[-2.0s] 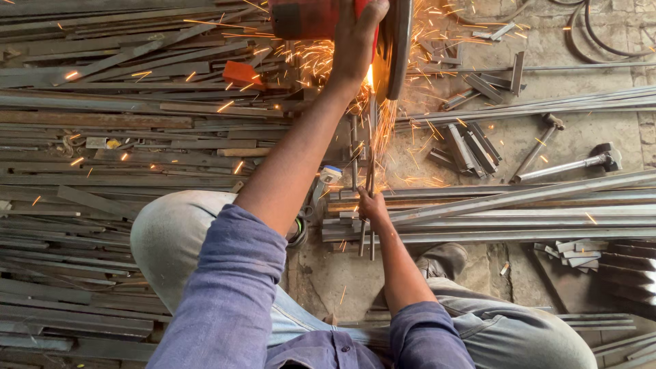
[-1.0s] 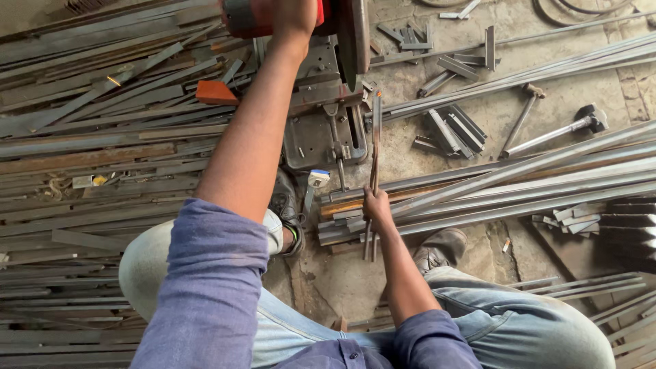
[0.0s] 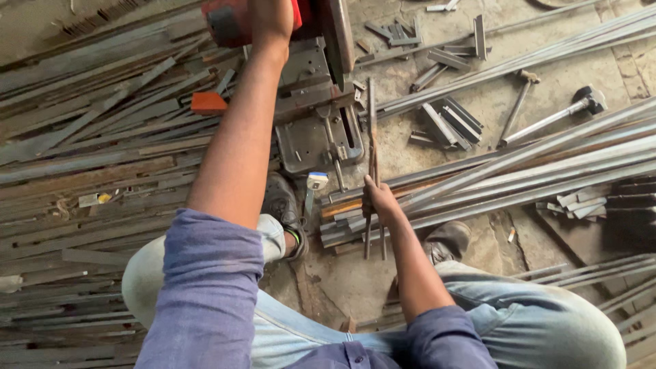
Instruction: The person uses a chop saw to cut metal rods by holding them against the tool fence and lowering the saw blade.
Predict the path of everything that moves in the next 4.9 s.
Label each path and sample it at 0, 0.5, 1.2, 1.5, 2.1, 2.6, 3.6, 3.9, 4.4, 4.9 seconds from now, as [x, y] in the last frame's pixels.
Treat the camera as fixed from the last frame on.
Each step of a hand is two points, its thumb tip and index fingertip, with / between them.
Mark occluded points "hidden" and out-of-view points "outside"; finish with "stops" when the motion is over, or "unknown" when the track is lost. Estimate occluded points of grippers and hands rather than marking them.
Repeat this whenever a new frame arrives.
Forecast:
red chop saw: [282, 23] [281, 18] [289, 16] [287, 21] [288, 22] [288, 11] [308, 50] stops
long metal tongs: [374, 169] [381, 176] [410, 176] [446, 183] [492, 198] [460, 189] [402, 207] [406, 206] [403, 210] [376, 218]
short angle iron piece: [371, 99] [396, 115] [441, 148] stops
short angle iron piece: [439, 123] [439, 123] [439, 123] [439, 123] [439, 123] [432, 129] [328, 149] [322, 145] [317, 152] [314, 155]
short angle iron piece: hidden hidden hidden hidden [449, 138] [440, 132] [336, 154] [337, 140] hidden hidden
left hand: outside outside outside outside outside outside [336, 143]/[334, 146] [328, 141]/[330, 142] [321, 146]/[323, 146] [312, 146]/[323, 146]
right hand: [367, 175]/[369, 193] [371, 180]/[371, 192] [402, 180]/[399, 174] [439, 184]/[437, 181] [482, 202]/[490, 183] [462, 197]/[462, 193] [414, 216]/[403, 194] [414, 215]/[403, 189] [406, 230]/[397, 206] [377, 243]/[372, 220]

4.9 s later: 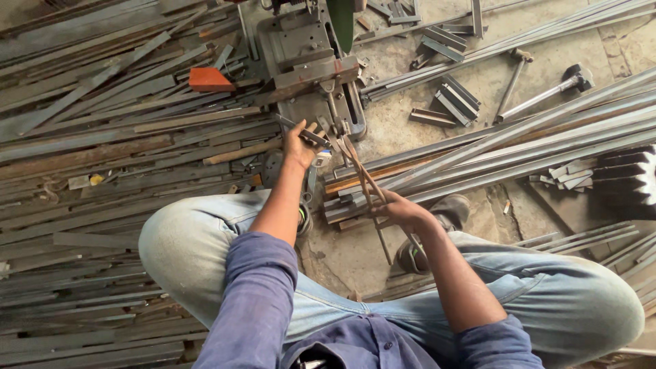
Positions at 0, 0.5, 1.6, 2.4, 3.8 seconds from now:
long metal tongs: [369, 187] [365, 189] [367, 189] [362, 187] [350, 177]
short angle iron piece: [304, 133] [311, 123] [311, 123] [319, 125] [320, 93]
left hand: [303, 120]/[313, 122] [309, 114]/[316, 111] [317, 109]/[311, 113] [324, 111]/[324, 123] [318, 95]/[330, 106]
right hand: [371, 211]/[365, 190] [373, 218]/[363, 197] [375, 211]/[368, 184] [364, 205]/[359, 186] [347, 200]/[352, 209]

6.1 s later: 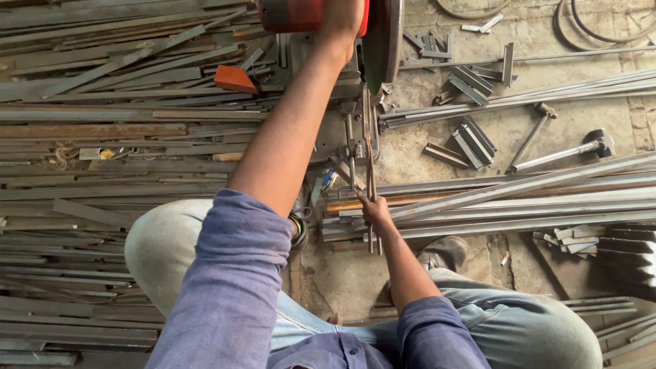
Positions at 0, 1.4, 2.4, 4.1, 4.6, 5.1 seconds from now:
red chop saw: [333, 18] [332, 20] [347, 2] hidden hidden hidden
long metal tongs: [370, 174] [372, 174] [476, 152] [396, 184] [398, 179] [371, 193]
short angle iron piece: [367, 108] [366, 103] [410, 93] [399, 133] [426, 111] [375, 117]
right hand: [359, 193]/[365, 205] [360, 193]/[369, 205] [473, 173]/[481, 182] [389, 182]/[387, 198] [388, 185]/[381, 199] [365, 201]/[361, 217]

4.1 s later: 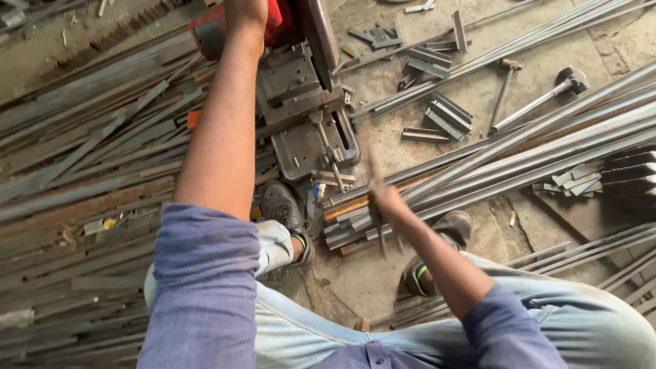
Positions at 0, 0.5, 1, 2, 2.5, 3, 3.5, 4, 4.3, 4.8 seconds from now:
long metal tongs: [377, 184] [379, 178] [355, 200] [354, 197] [335, 200] [366, 186] [365, 174] [368, 165] [358, 186] [352, 177]
short angle iron piece: [366, 133] [386, 105] [338, 124] [308, 131] [242, 111] [287, 139] [280, 142] stops
right hand: [370, 184]/[372, 201] [370, 187]/[367, 203] [351, 209]/[352, 226] [358, 215]/[362, 217] [344, 221]/[339, 194] [368, 201]/[369, 179] [363, 191]/[365, 164] [366, 184]/[372, 160] [363, 203]/[363, 178] [350, 194]/[350, 167]

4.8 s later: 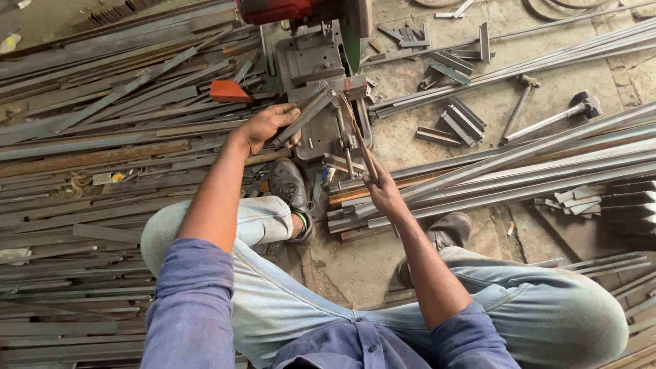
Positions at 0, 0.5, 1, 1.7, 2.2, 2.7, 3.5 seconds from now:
long metal tongs: [367, 159] [363, 162] [365, 167] [349, 177] [346, 177] [343, 184] [370, 182]
short angle iron piece: [305, 116] [306, 115] [296, 119] [287, 127] [300, 136] [301, 142] [364, 116]
left hand: [299, 110]/[304, 122] [300, 110]/[308, 118] [285, 121]/[289, 115] [261, 118]/[281, 116] [272, 126]/[293, 128] [280, 130]/[294, 133] [317, 70]/[304, 51]
right hand: [362, 175]/[366, 149] [360, 178]/[360, 171] [361, 187]/[362, 163] [357, 200]/[354, 177] [355, 200]/[352, 179] [351, 203]/[355, 207] [357, 193]/[362, 205]

